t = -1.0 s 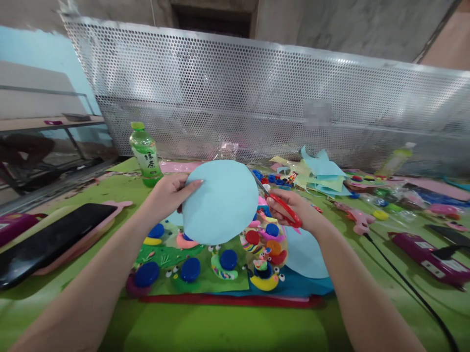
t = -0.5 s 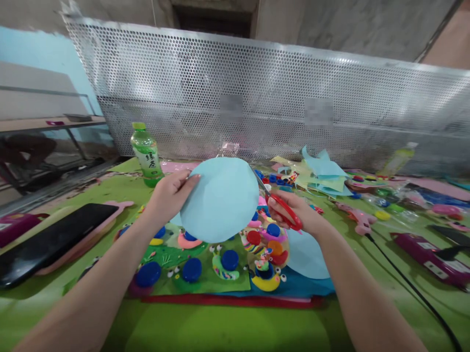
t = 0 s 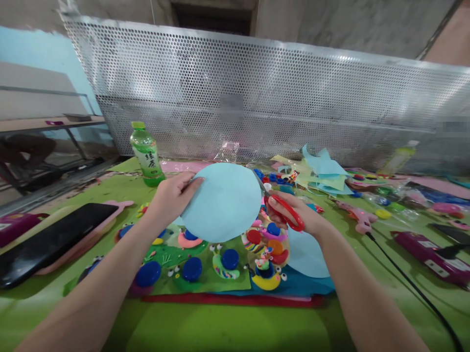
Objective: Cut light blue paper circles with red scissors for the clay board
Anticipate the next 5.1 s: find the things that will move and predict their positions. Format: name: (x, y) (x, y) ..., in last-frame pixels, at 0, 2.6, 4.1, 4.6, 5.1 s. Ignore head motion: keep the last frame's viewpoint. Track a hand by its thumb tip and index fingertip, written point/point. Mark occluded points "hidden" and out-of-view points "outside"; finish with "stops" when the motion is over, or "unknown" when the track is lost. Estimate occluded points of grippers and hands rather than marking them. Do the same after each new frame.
light blue paper circle: (221, 202) (220, 213) hidden (222, 217) (224, 218)
right hand: (265, 198)/(276, 208) (268, 204)/(275, 213) (277, 203)/(285, 211) (271, 206)/(280, 218) (271, 205)/(279, 218)

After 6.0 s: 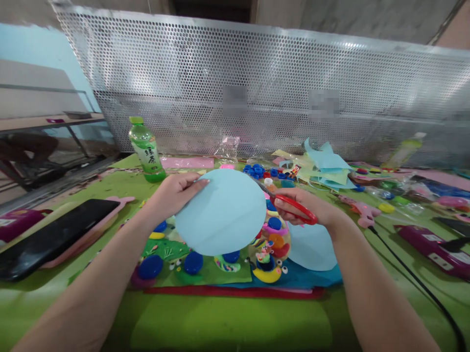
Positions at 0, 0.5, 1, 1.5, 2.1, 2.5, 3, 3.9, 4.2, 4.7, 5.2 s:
light blue paper circle: (221, 212) (223, 216) (222, 218) (223, 222) (222, 220) (223, 225) (222, 225) (221, 225) (222, 222) (219, 193) (219, 173)
red-handled scissors: (286, 202) (286, 205) (286, 205) (285, 207) (284, 206) (285, 207) (283, 208) (284, 208) (287, 197) (350, 169) (319, 176)
left hand: (208, 181)/(196, 194) (211, 185)/(200, 197) (210, 185)/(200, 197) (214, 188)/(201, 201) (212, 189)/(207, 200) (213, 191)/(205, 202) (215, 192)/(206, 204) (214, 192)/(204, 205) (213, 189)/(206, 199) (201, 173)/(196, 185) (190, 166)/(193, 166)
right hand: (271, 201)/(280, 208) (270, 200)/(278, 212) (272, 202)/(283, 213) (270, 198)/(285, 213) (269, 207)/(270, 210) (268, 210)/(273, 213) (267, 211)/(272, 215) (270, 210)/(279, 214) (276, 200)/(286, 205) (349, 150)/(336, 165) unknown

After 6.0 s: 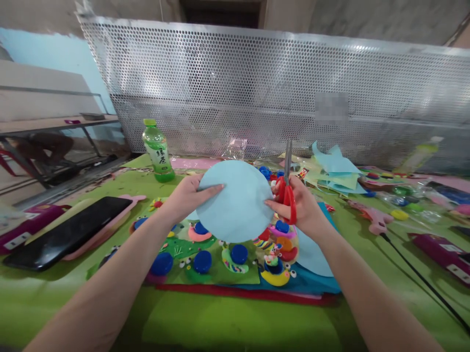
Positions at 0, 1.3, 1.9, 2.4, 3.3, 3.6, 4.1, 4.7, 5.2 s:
light blue paper circle: (235, 200) (224, 175) (231, 174) (245, 200) (237, 213) (231, 215) (230, 210) stops
red-handled scissors: (286, 188) (285, 199) (285, 197) (289, 190) (294, 186) (294, 202) (293, 206) stops
left hand: (224, 185)/(222, 184) (208, 171)/(206, 169) (214, 178)/(213, 179) (225, 198)/(228, 200) (221, 182)/(219, 185) (219, 180)/(218, 185) (215, 177)/(213, 180) stops
right hand: (263, 202)/(282, 189) (278, 195)/(279, 214) (280, 191)/(280, 207) (269, 199)/(284, 193) (275, 194)/(286, 194) (285, 195)/(293, 211) (283, 205)/(287, 213) (279, 202)/(280, 208) (280, 202)/(290, 213)

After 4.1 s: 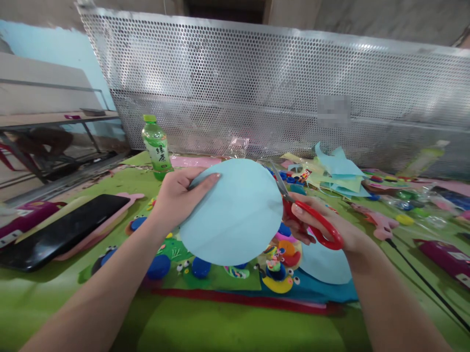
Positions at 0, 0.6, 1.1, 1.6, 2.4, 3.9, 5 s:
light blue paper circle: (231, 212) (232, 212) (232, 212) (230, 214) (231, 219) (230, 229) (230, 238)
red-handled scissors: (299, 209) (298, 210) (298, 210) (300, 210) (303, 213) hidden (302, 220)
left hand: (217, 177)/(215, 180) (218, 177)/(216, 177) (218, 177)/(217, 177) (219, 178)/(217, 181) (222, 182)/(219, 189) (226, 189)/(219, 198) (231, 196)/(228, 200)

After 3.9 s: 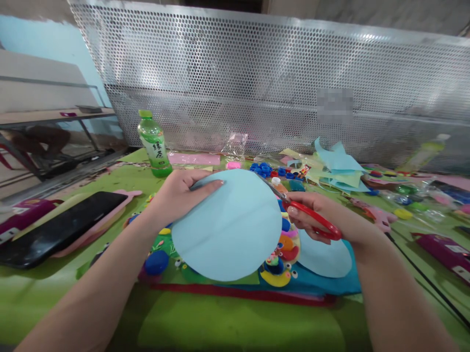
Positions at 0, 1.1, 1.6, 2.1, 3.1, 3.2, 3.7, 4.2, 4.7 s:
light blue paper circle: (227, 225) (227, 234) (226, 238) (227, 244) (227, 259) (226, 260) (224, 263) stops
red-handled scissors: hidden (300, 215) (301, 218) (300, 219) (301, 224) stops
left hand: (223, 184)/(216, 194) (228, 191)/(225, 195) (229, 194)/(227, 198) (232, 199)/(224, 207) (233, 202)/(214, 214) stops

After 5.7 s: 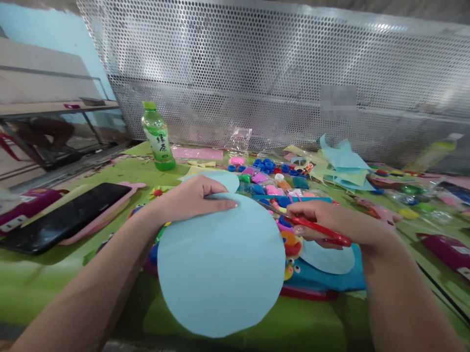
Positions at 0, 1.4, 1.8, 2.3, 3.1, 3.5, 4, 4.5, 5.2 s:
light blue paper circle: (222, 264) (223, 265) (223, 268) (222, 271) (222, 268) (236, 233) (241, 186) (244, 184) (244, 181)
red-handled scissors: (303, 224) (303, 228) (298, 229) (296, 230) (308, 218) (322, 205) (342, 185) (304, 180) (305, 184)
left hand: (238, 204)/(221, 213) (238, 205)/(218, 214) (241, 211)/(224, 218) (241, 211)/(217, 217) (238, 211)/(209, 210) (235, 185)/(218, 200) (219, 160)/(224, 161) (229, 174)/(227, 174) (228, 180)/(223, 187)
right hand: (287, 232)/(305, 230) (288, 231)/(271, 228) (280, 232)/(270, 234) (278, 233)/(281, 238) (291, 226)/(297, 224) unknown

